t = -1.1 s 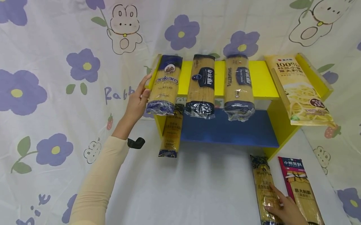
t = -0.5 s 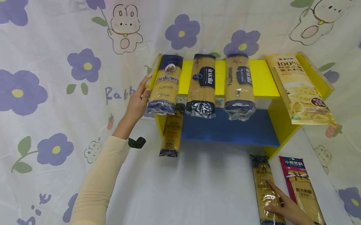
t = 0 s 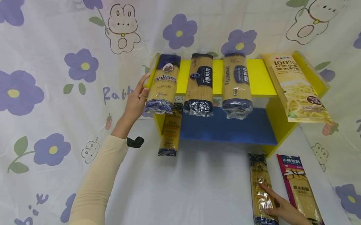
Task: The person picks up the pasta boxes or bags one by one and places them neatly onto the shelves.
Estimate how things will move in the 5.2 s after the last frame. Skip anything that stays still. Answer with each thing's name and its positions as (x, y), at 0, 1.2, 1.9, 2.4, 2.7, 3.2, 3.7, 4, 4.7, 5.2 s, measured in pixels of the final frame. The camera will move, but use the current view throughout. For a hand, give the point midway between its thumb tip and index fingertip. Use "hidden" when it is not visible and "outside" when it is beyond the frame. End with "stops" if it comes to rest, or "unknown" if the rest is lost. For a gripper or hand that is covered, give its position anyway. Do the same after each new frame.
dark blue-trimmed spaghetti bag: (262, 189) (262, 191) (248, 176) (231, 154) (222, 143) (215, 136) (215, 136) (215, 137) (215, 136) (214, 132)
right hand: (257, 187) (257, 194) (244, 178) (229, 157) (222, 146) (216, 139) (216, 140) (215, 141) (216, 153) (215, 148)

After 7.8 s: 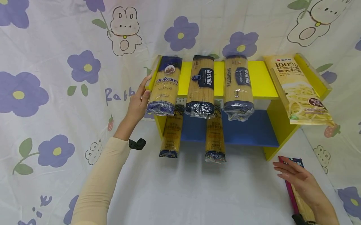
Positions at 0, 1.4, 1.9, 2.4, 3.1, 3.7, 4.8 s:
right hand: (274, 160) (300, 189) (297, 193) (296, 194) (293, 191) (291, 190) unknown

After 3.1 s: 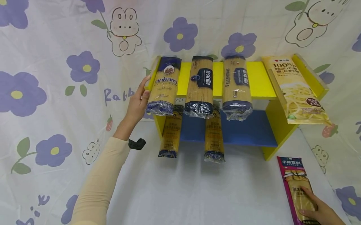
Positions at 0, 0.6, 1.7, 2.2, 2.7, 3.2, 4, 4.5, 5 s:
magenta-trimmed spaghetti bag: (298, 191) (298, 191) hidden (291, 191) (284, 185) (280, 183) (278, 169) (274, 160) (271, 156)

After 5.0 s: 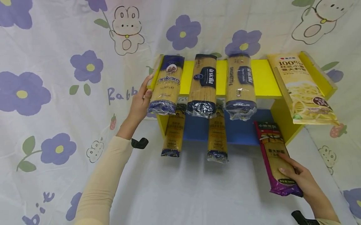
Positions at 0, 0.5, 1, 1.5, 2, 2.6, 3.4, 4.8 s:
magenta-trimmed spaghetti bag: (276, 157) (275, 157) (273, 150) (271, 144) (271, 145) (271, 145) (271, 143) (269, 137)
right hand: (274, 156) (280, 171) (275, 163) (273, 157) (275, 159) (300, 159) (274, 171) (270, 160)

